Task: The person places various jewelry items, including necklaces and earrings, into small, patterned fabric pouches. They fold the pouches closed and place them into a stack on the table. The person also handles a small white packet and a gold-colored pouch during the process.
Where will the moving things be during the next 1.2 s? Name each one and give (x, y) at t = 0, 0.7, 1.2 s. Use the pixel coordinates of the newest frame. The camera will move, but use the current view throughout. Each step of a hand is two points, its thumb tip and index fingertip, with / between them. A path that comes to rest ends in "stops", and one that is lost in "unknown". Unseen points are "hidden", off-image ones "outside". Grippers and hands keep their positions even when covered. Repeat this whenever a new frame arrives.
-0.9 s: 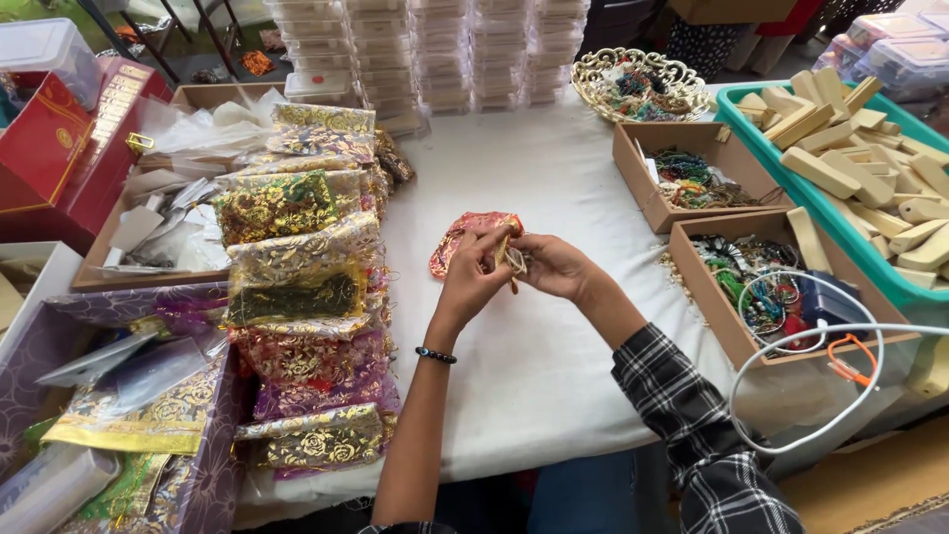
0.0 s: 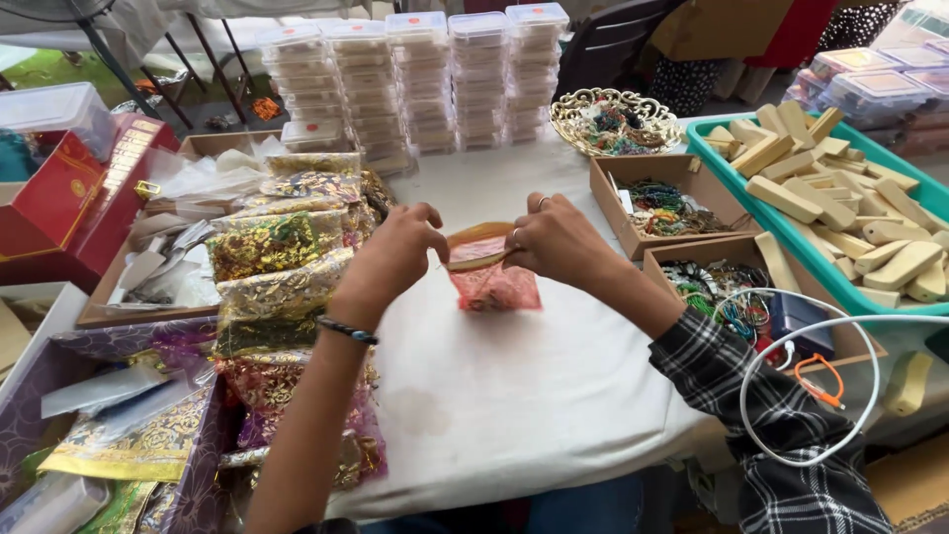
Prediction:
red and gold patterned fabric pouch: (492, 273) (526, 298) (520, 269)
left hand: (421, 249)/(442, 260) (485, 284)/(475, 268) (478, 276)/(484, 287)
right hand: (506, 268)/(509, 252) (564, 274)/(562, 258) (582, 307)/(576, 305)

